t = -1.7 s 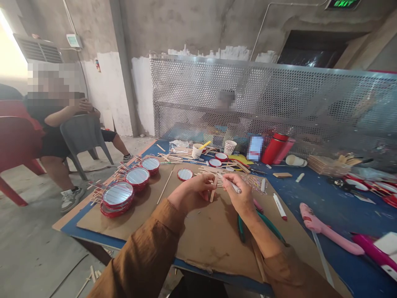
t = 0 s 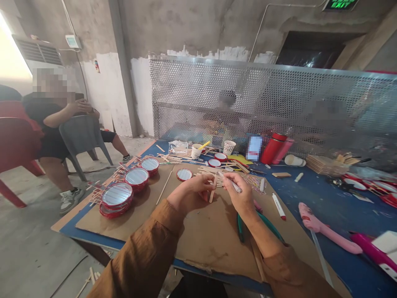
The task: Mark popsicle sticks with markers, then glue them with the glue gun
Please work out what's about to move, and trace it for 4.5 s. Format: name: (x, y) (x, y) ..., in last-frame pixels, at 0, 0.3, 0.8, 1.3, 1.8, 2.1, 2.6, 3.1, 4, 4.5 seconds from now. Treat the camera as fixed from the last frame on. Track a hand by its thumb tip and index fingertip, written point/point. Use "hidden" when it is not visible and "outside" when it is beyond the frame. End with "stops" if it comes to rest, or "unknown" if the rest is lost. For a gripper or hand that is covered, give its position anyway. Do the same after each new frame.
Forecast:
white marker: (233, 185) (233, 184) (233, 185) (234, 185) (233, 185) (233, 185) (233, 185) (235, 185) (241, 182) (243, 182)

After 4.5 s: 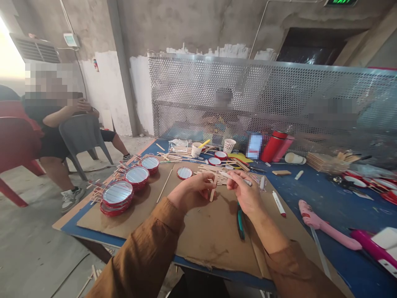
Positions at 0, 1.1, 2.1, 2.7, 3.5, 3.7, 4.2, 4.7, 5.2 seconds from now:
wooden popsicle stick: (214, 186) (211, 175) (215, 188) (215, 187) (213, 189) (213, 190) (213, 187) stops
white marker: (243, 180) (230, 177) (240, 185) (236, 185) (231, 189) (228, 189) (232, 186) (230, 187) (238, 188)
left hand: (222, 189)/(217, 186) (221, 178)/(216, 180) (222, 185)/(217, 190) stops
right hand: (230, 172)/(229, 174) (232, 171)/(230, 174) (227, 174)/(225, 176) (224, 176)/(226, 179) (222, 182)/(219, 183) (220, 182)/(217, 183) (222, 178)/(220, 180) (221, 180)/(219, 181) (226, 177)/(222, 179)

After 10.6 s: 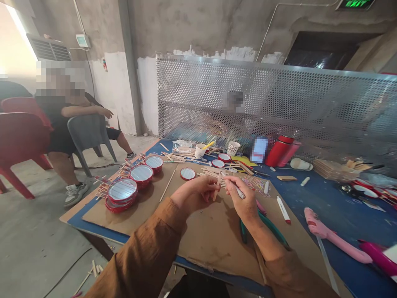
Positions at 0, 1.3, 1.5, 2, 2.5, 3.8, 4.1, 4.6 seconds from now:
right hand: (227, 181)/(223, 180) (225, 182)/(222, 182) (225, 182)/(221, 182) (228, 182)/(224, 181) (226, 181)/(222, 180) (227, 181)/(223, 180) (227, 181)/(224, 180) (229, 179)/(231, 179)

